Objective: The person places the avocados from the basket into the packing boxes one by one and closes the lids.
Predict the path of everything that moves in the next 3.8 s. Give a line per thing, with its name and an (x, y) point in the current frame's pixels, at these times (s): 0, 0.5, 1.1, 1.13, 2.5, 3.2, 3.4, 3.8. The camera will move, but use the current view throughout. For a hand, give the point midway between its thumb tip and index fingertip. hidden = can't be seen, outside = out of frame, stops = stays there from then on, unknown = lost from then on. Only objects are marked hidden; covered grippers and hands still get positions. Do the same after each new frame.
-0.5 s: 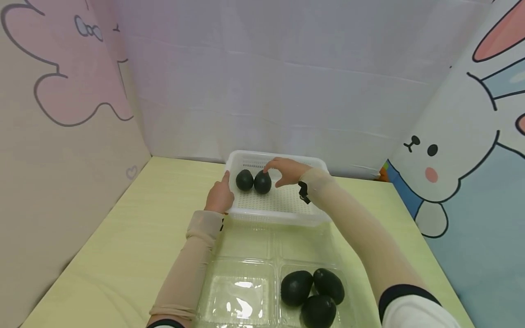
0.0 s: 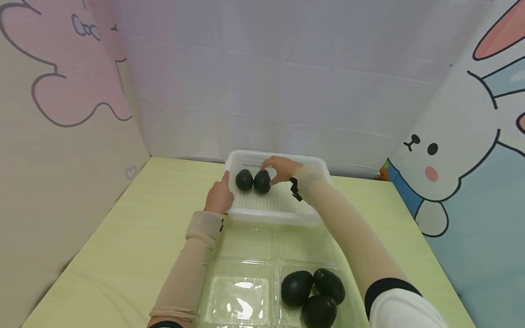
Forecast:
right hand: (264, 177) (261, 177) (257, 176) (258, 176) (259, 187) (258, 186) (259, 188) (264, 189)

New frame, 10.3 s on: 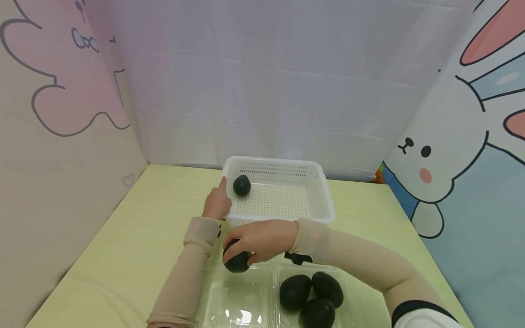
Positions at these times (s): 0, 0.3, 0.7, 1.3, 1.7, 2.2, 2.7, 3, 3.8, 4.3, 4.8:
dark green avocado: (237, 257) (236, 260) (236, 266) (235, 277) (238, 284) (231, 286) (220, 307) stops
right hand: (236, 265) (235, 268) (235, 273) (234, 284) (235, 292) (228, 289) (225, 288) (225, 286) (234, 237) (243, 205) (246, 193)

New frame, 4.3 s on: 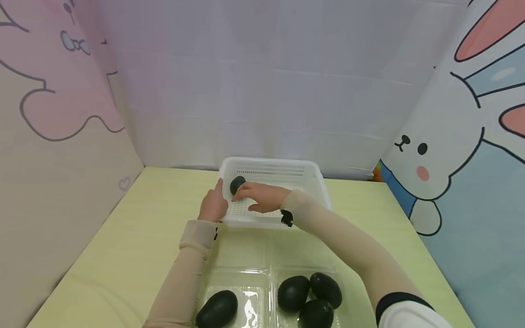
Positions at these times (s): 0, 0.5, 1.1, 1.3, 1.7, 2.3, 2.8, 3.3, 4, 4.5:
dark green avocado: (238, 186) (238, 186) (238, 186) (238, 186) (239, 188) (239, 190) (240, 191) (240, 193) (241, 196) (243, 198)
right hand: (240, 206) (243, 194) (240, 188) (240, 187) (235, 186) (232, 190) (235, 187) (237, 191) (237, 197) (237, 199)

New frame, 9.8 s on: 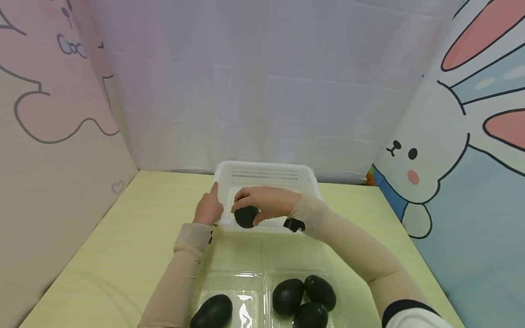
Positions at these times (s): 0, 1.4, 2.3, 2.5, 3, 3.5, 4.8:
dark green avocado: (246, 215) (245, 235) (242, 253) (242, 259) (242, 268) (241, 279) (243, 292)
right hand: (242, 220) (243, 243) (240, 263) (241, 268) (239, 277) (240, 289) (242, 301)

